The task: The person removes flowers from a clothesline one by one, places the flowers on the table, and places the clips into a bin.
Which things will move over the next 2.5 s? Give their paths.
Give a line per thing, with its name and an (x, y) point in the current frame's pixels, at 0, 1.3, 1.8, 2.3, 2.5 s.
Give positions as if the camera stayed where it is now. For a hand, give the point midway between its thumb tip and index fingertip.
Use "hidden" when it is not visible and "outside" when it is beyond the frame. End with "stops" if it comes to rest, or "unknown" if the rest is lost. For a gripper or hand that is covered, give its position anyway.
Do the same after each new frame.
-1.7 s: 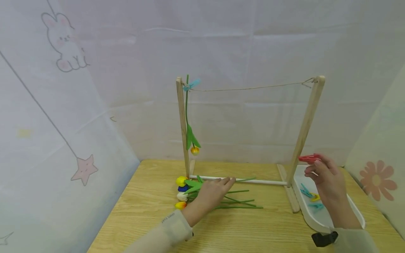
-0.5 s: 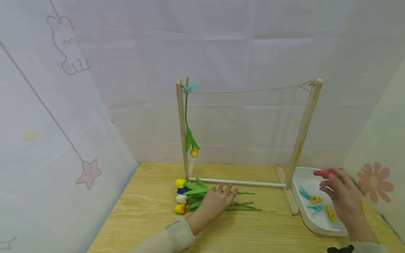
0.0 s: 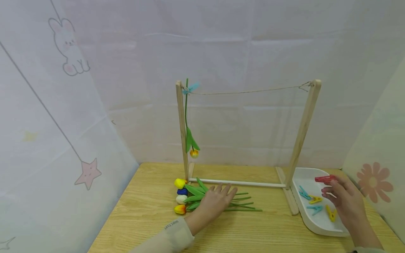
red clothespin: (325, 179) (308, 199) stops
left hand: (226, 193) (211, 169) (205, 155) (201, 140) (197, 132)
right hand: (326, 179) (314, 171) (306, 162) (296, 151) (292, 146)

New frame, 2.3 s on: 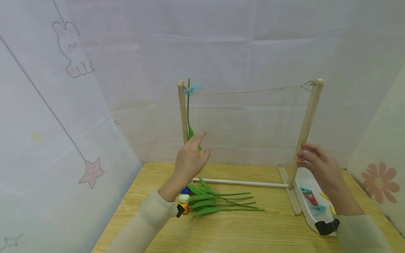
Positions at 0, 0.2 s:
left hand: (203, 140) (198, 132)

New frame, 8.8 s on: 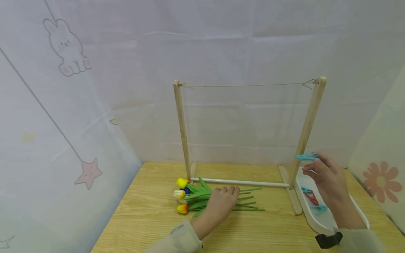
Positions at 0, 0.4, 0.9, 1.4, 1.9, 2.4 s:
light blue clothespin: (307, 157) (312, 160) (319, 166) (329, 175) (333, 182) (319, 199)
left hand: (229, 192) (234, 196) (235, 197) (235, 197) (235, 198) (231, 197)
right hand: (310, 159) (315, 162) (323, 169) (333, 176) (336, 182) (338, 181)

